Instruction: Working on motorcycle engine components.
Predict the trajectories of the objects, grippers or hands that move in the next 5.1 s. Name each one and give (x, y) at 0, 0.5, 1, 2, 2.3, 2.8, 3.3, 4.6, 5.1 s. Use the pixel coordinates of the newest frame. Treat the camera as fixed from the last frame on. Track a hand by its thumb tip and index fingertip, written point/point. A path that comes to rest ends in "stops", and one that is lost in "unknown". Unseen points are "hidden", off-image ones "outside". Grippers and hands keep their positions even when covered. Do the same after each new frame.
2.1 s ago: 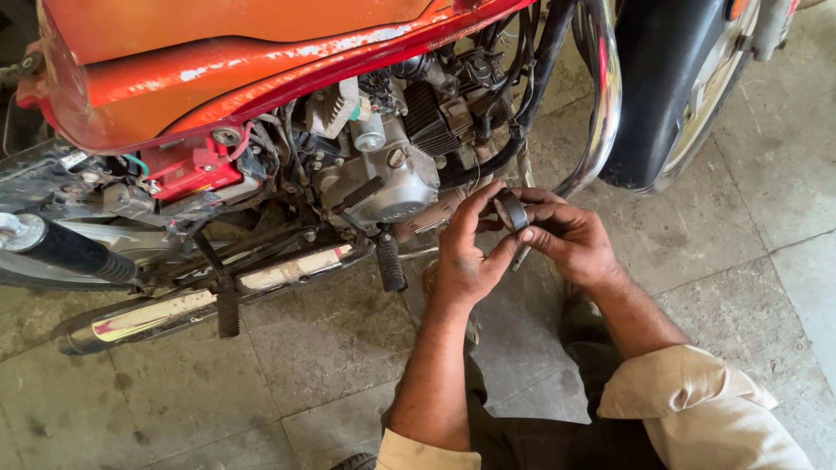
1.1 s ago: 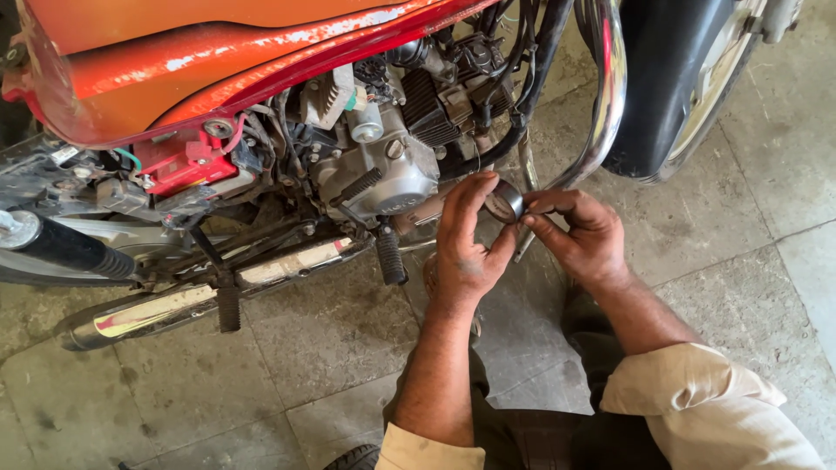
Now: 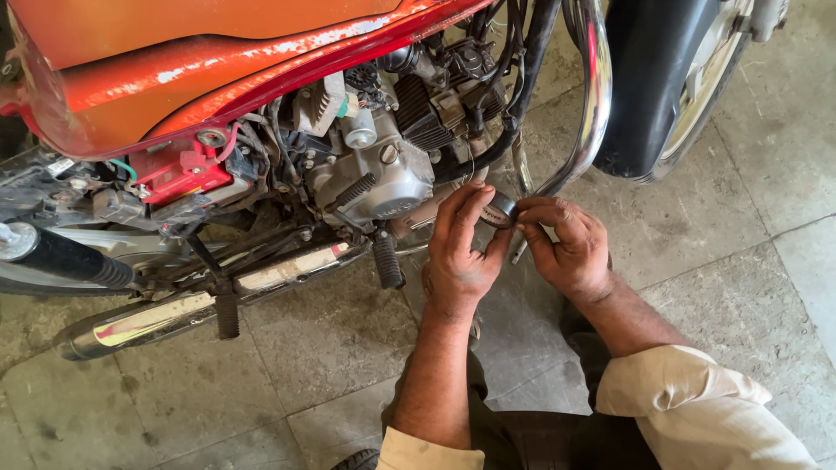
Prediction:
black electrical tape roll: (498, 209) (495, 206) (498, 206) (491, 208) (494, 209) (498, 218) (494, 214) (492, 225) (499, 208)
left hand: (509, 219)/(489, 185) (509, 218)/(482, 181) (504, 218)/(487, 180) (508, 223)/(482, 177) (507, 223)/(482, 176) (522, 227)/(495, 193) (519, 232)/(482, 187) (465, 206)/(457, 213) (474, 184)/(466, 178)
right hand: (522, 220)/(527, 217) (518, 220)/(523, 203) (522, 218)/(527, 208) (514, 220)/(517, 196) (524, 213)/(526, 206) (527, 221)/(530, 211) (518, 219)/(516, 203) (500, 230)/(494, 229) (515, 216)/(504, 211)

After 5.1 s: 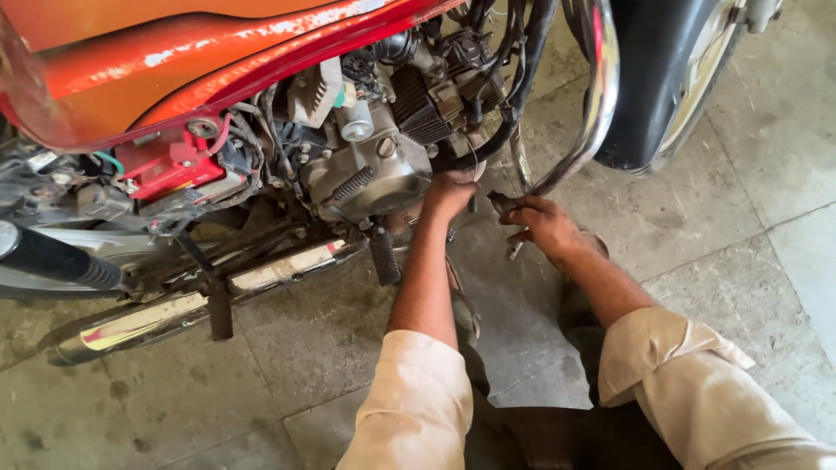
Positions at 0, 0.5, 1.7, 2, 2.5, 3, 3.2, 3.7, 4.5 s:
black electrical tape roll: (502, 204) (506, 196) (499, 190) (498, 190) (501, 190) (494, 188) (482, 177) (479, 169) (470, 164)
left hand: (476, 180)/(467, 174) (485, 197)/(478, 185) (488, 196)/(480, 180) (486, 197)/(485, 185) (485, 186)/(484, 191) (485, 186)/(485, 183) (485, 180)/(482, 179) (484, 180)/(472, 181) (467, 174)/(462, 164)
right hand: (518, 212)/(506, 207) (526, 204)/(510, 198) (512, 198)/(506, 188) (509, 198)/(503, 190) (500, 192)/(503, 194) (493, 186)/(494, 177) (487, 177)/(485, 174) (486, 175)/(485, 169) (487, 178)/(488, 166)

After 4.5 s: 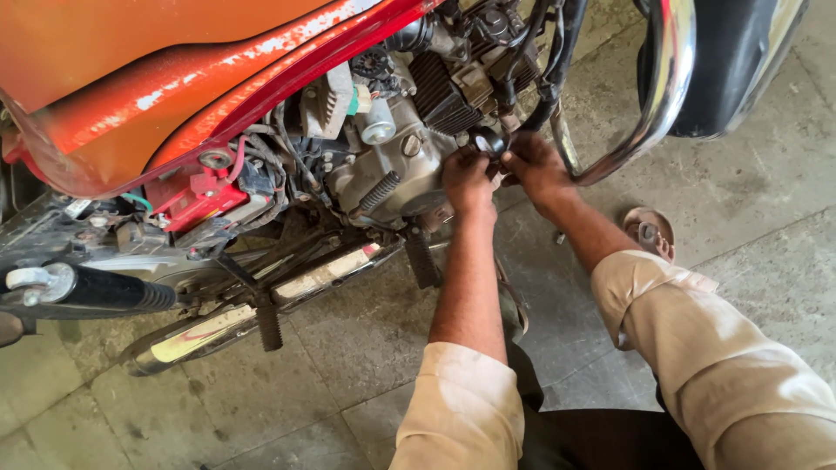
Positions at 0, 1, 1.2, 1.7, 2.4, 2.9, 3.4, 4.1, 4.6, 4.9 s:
black electrical tape roll: (486, 142) (523, 168) (524, 176) (514, 174) (505, 177) (504, 182) (514, 178) (499, 170) (486, 164) (488, 162)
left hand: (483, 153)/(478, 143) (488, 159)/(473, 142) (495, 153)/(477, 149) (492, 163)/(474, 149) (492, 163)/(463, 140) (481, 160)/(480, 168) (466, 150)/(466, 148) (485, 171)/(475, 162) (481, 168)/(482, 158) (478, 166)/(470, 147)
right hand: (505, 156)/(505, 142) (541, 154)/(520, 157) (532, 155)/(525, 175) (518, 167)/(516, 166) (508, 160)/(505, 159) (512, 156)/(500, 159) (521, 152)/(504, 156) (499, 181)/(499, 169) (501, 162)/(502, 159) (507, 165)/(506, 155)

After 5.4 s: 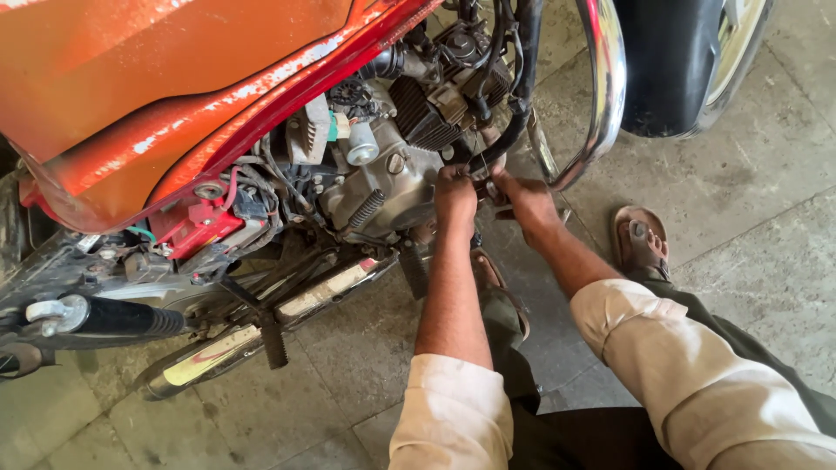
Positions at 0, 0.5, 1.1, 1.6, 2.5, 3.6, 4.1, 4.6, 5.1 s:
black electrical tape roll: (494, 191) (496, 201) (491, 179) (482, 170) (486, 193) (487, 181) (483, 178) (472, 172) (476, 185)
left hand: (467, 180)/(467, 165) (481, 184)/(455, 159) (481, 184)/(473, 170) (464, 173)/(469, 168) (466, 171)/(476, 169) (470, 170)/(477, 174) (499, 187)/(492, 175) (497, 173)/(465, 151) (475, 161)/(481, 162)
right hand: (496, 172)/(495, 189) (497, 189)/(496, 191) (496, 168)/(492, 166) (495, 171)/(491, 172) (500, 171)/(496, 174) (498, 173)/(495, 175) (498, 176)/(496, 175) (495, 169)/(496, 168) (494, 166)/(490, 162)

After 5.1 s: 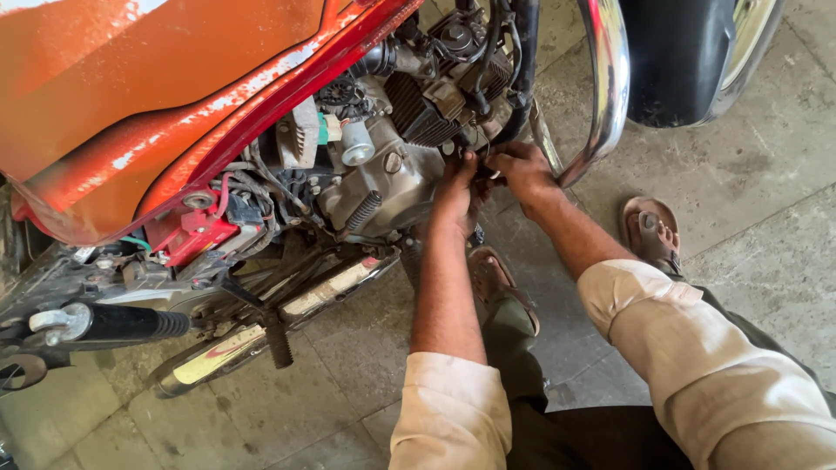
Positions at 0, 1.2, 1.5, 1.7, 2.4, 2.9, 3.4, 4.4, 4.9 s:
black electrical tape roll: (475, 175) (463, 158) (483, 180) (473, 163) (475, 186) (455, 159) (469, 153) (483, 192) (481, 170)
left hand: (473, 151)/(480, 152) (477, 160)/(449, 137) (453, 154)/(456, 135) (492, 170)/(468, 144) (470, 153)/(482, 162) (475, 150)/(473, 150) (474, 168)/(473, 156) (474, 163)/(479, 168) (496, 181)/(492, 169)

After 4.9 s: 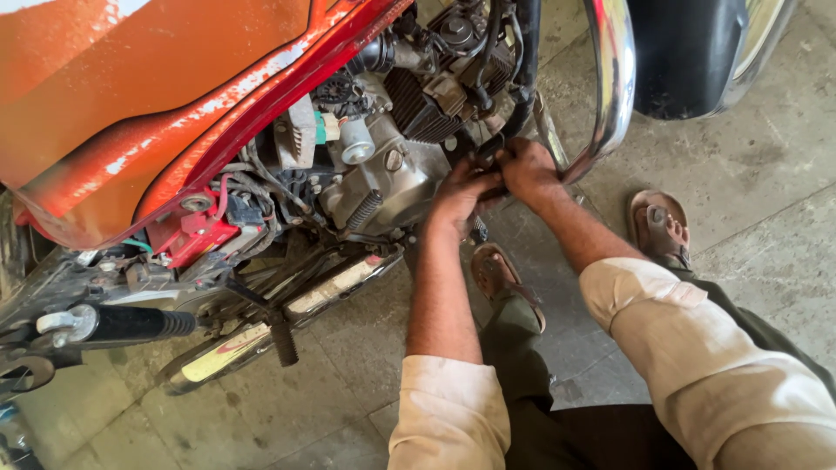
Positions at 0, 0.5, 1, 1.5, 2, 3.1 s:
black electrical tape roll: (483, 162) (476, 163) (482, 165) (503, 198) (517, 186) (500, 194)
left hand: (499, 173)/(494, 161) (500, 176)/(487, 156) (485, 167)/(485, 155) (482, 157)/(484, 159) (479, 170)/(486, 156) (477, 158)/(485, 157)
right hand: (501, 151)/(504, 147) (492, 153)/(495, 151) (481, 162)/(488, 150) (504, 199)/(504, 192) (513, 185)/(509, 176) (497, 167)/(493, 171)

